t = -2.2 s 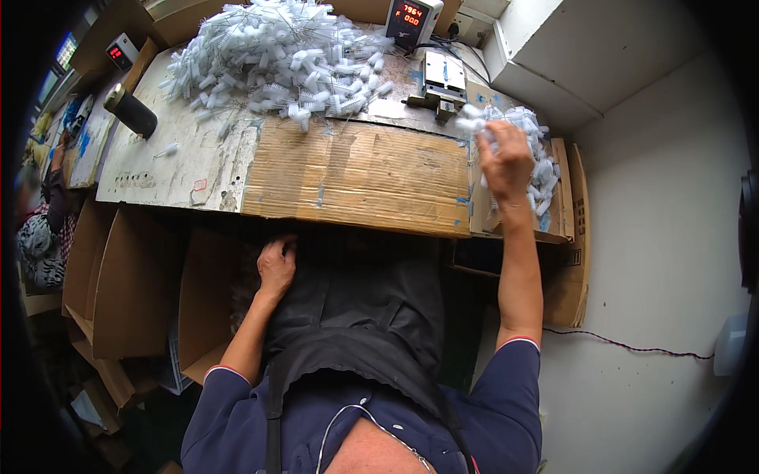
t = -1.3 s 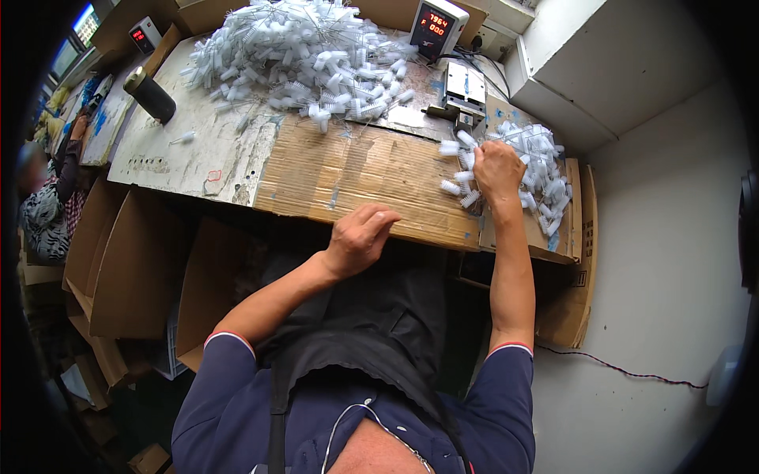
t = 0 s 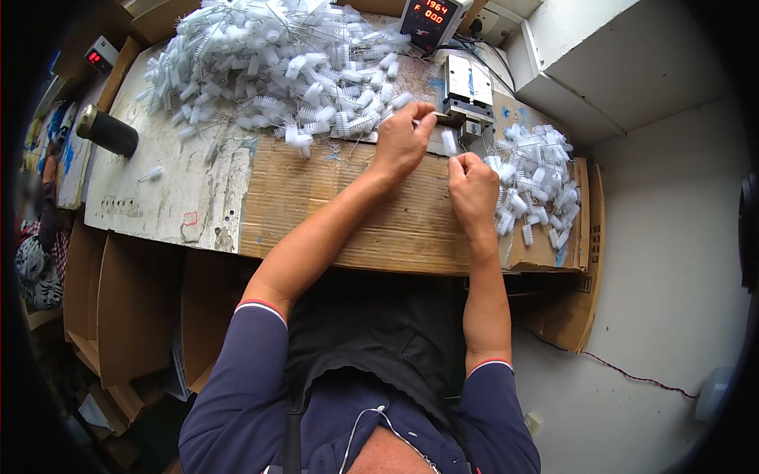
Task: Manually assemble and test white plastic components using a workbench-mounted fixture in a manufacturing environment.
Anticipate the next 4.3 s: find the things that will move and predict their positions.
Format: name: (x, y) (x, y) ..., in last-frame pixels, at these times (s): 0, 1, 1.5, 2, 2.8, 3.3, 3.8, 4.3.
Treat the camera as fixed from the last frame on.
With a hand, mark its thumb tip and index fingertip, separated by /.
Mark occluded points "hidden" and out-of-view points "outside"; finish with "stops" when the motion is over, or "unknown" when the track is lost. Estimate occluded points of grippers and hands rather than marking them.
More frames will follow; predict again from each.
small white wire brush: (449, 142) (462, 129) hidden hidden hidden (451, 108) (437, 95) (446, 108)
small white wire brush: hidden hidden hidden hidden hidden (464, 159) (461, 132) (463, 132)
left hand: (435, 117)/(435, 114) (431, 121)/(427, 107) (429, 118)/(430, 115) (456, 107)/(451, 105) (458, 135)/(454, 133) (434, 120)/(433, 118) (428, 111)/(425, 106) (430, 112)/(427, 108)
right hand: (453, 158)/(455, 167) (462, 137)/(468, 152) (469, 158)/(475, 156) (462, 152)/(477, 151) (505, 190)/(503, 178) (476, 181)/(475, 185) (462, 150)/(466, 159) (462, 144)/(465, 157)

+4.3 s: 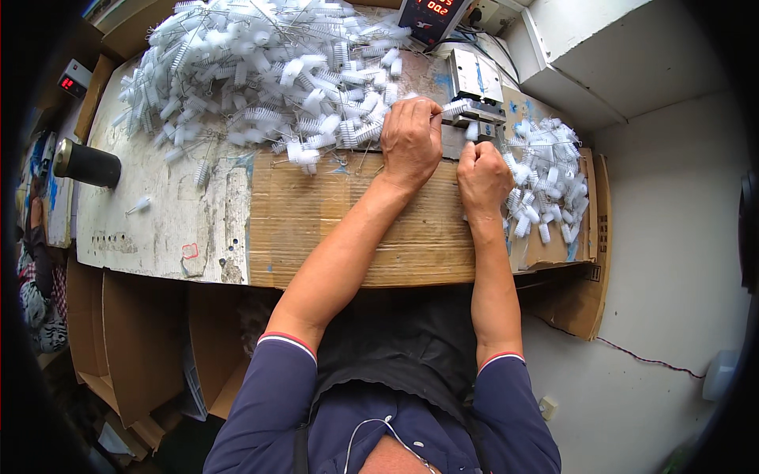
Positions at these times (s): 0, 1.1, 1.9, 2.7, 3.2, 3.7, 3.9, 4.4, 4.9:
bunch of small white brushes: hidden (462, 126) (448, 95) (448, 93) (465, 117) (468, 121) (472, 126) (451, 102) (452, 102)
small white wire brush: hidden hidden (481, 170) (472, 129) hidden hidden hidden hidden hidden
small white wire brush: (476, 224) (476, 224) (476, 224) (476, 224) (476, 224) (477, 221) (478, 222) (483, 155) (471, 129)
left hand: (439, 114)/(436, 110) (441, 128)/(442, 125) (440, 113)/(434, 111) (438, 111)/(434, 105) (445, 121)/(444, 116) (437, 125)/(445, 118) (439, 132)/(447, 125) (428, 117)/(428, 114) (431, 114)/(431, 109)
right hand: (472, 145)/(475, 157) (493, 166)/(497, 164) (502, 168)/(499, 166) (475, 140)/(476, 147) (492, 148)/(495, 158) (485, 229)/(489, 221) (488, 230)/(493, 226) (482, 172)/(483, 179) (473, 143)/(473, 146)

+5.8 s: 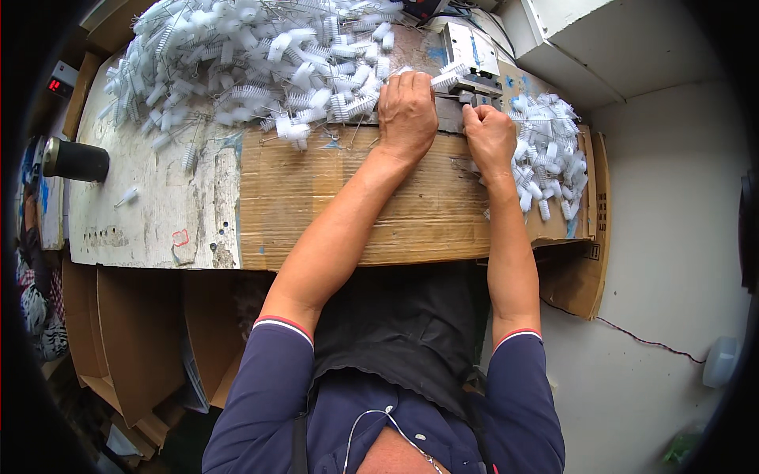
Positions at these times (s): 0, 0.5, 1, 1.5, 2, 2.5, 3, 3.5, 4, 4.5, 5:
bunch of small white brushes: (448, 77) (452, 82) (453, 87) (454, 97) (445, 82) (437, 70) (437, 70) (436, 70) (437, 71) (438, 71) (454, 85)
small white wire brush: hidden hidden hidden (471, 178) (468, 176) (467, 105) (458, 106) (459, 107) (466, 104) (465, 106) hidden
left hand: (429, 89)/(428, 80) (430, 89)/(428, 87) (424, 97)/(428, 91) (422, 103)/(427, 97) (420, 96)/(423, 90) (417, 86)/(418, 78) (422, 85)/(421, 80) (421, 88)/(420, 83) (422, 88)/(420, 83) (422, 88)/(421, 84) (430, 92)/(433, 85)
right hand: (467, 109)/(469, 120) (479, 177)/(485, 172) (476, 184)/(483, 185) (452, 198)/(460, 191) (470, 191)/(474, 188) (471, 120)/(475, 113) (465, 110)/(470, 110) (450, 125)/(461, 133) (462, 125)/(467, 133) (461, 121)/(465, 131) (494, 165)/(500, 166)

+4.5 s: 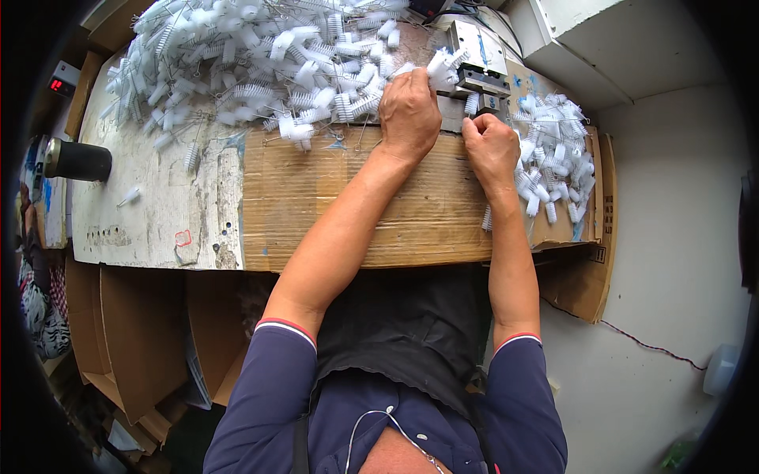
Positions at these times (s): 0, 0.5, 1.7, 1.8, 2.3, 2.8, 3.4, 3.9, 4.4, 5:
bunch of small white brushes: (445, 69) (461, 83) (462, 89) (461, 86) (447, 70) (445, 68) (459, 86) (460, 87) (461, 98) (442, 68)
small white wire brush: (487, 219) (487, 219) (461, 181) (462, 183) (475, 110) (472, 102) hidden hidden hidden hidden
small white wire brush: (485, 151) (485, 151) (485, 151) (485, 151) (485, 151) (485, 151) (485, 151) (485, 151) (485, 153) (491, 129)
small white wire brush: hidden (484, 170) (484, 170) (484, 170) (484, 170) (484, 170) (484, 170) (482, 171) (481, 179) (466, 186)
right hand: (468, 120)/(472, 130) (501, 165)/(507, 166) (477, 191)/(485, 187) (471, 193)/(479, 189) (480, 122)/(484, 130) (477, 113)/(480, 122) (496, 149)/(500, 152) (496, 176)/(499, 168) (492, 173)/(496, 169) (491, 140)/(491, 144)

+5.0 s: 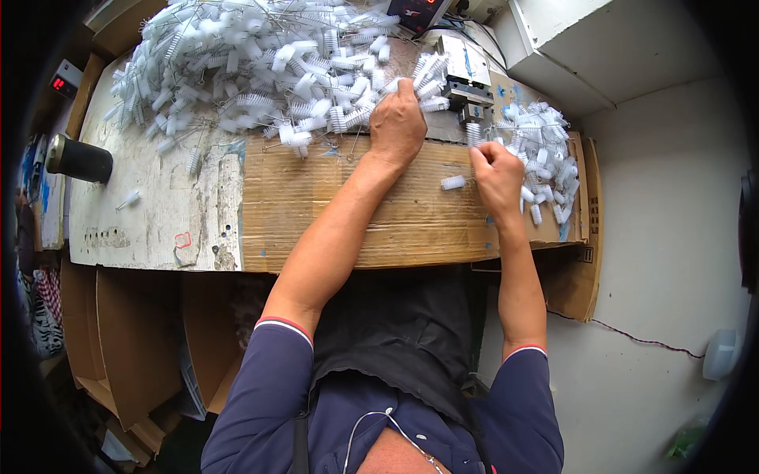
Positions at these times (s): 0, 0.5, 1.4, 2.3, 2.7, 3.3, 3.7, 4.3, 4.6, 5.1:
bunch of small white brushes: (431, 81) (436, 84) (445, 95) (446, 101) (446, 107) (438, 98) (440, 90) (437, 85) stops
small white wire brush: (474, 134) (460, 112) hidden hidden hidden hidden hidden hidden hidden hidden
small white wire brush: (453, 182) (453, 182) (453, 182) (453, 182) (453, 182) (462, 217) (459, 203) (464, 208) stops
small white wire brush: hidden hidden hidden (470, 158) (460, 170) (457, 176) (486, 147) (462, 112) stops
left hand: (411, 101)/(411, 92) (414, 101)/(416, 87) (416, 102)/(424, 87) (419, 105)/(424, 97) (420, 109)/(422, 104) (414, 103)/(418, 94) (416, 97)/(418, 85) stops
right hand: (477, 147)/(477, 151) (466, 123)/(466, 131) (476, 120)/(478, 131) (478, 159)/(477, 157) (462, 184)/(465, 181) (463, 189)/(468, 193) (485, 165)/(487, 166) (462, 123)/(467, 127) stops

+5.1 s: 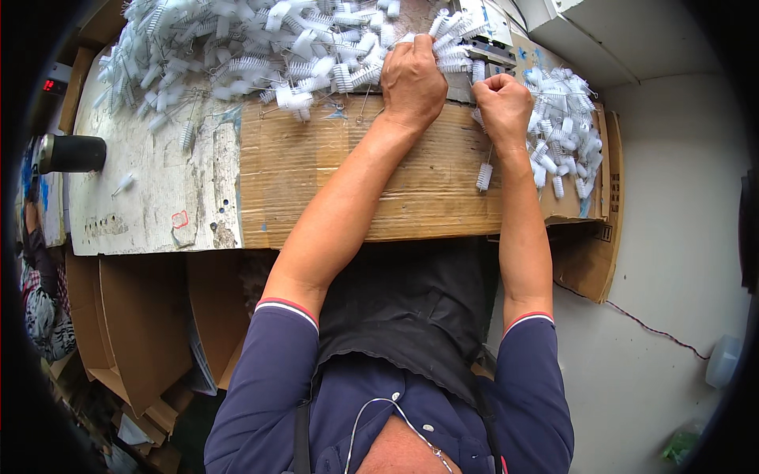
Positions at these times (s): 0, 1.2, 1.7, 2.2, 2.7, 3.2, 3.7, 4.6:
bunch of small white brushes: (449, 41) (463, 56) (460, 55) (462, 63) (450, 47) (449, 45) (463, 58) (455, 50)
small white wire brush: hidden (478, 131) (490, 118) (485, 109) (480, 81) (479, 72) hidden hidden
small white wire brush: hidden hidden hidden hidden hidden hidden (491, 120) (483, 87)
left hand: (428, 58)/(431, 42) (433, 60)/(442, 46) (432, 59)/(440, 47) (428, 69)/(438, 57) (423, 58)/(424, 50) (424, 57)/(427, 48) (434, 62)/(440, 55) (424, 61)/(429, 53)
right hand: (480, 84)/(483, 88) (483, 104)/(493, 102) (477, 133)/(474, 130) (484, 128)/(490, 126) (480, 93)/(486, 92) (482, 82)/(486, 82) (499, 94)/(508, 100) (495, 105)/(497, 106)

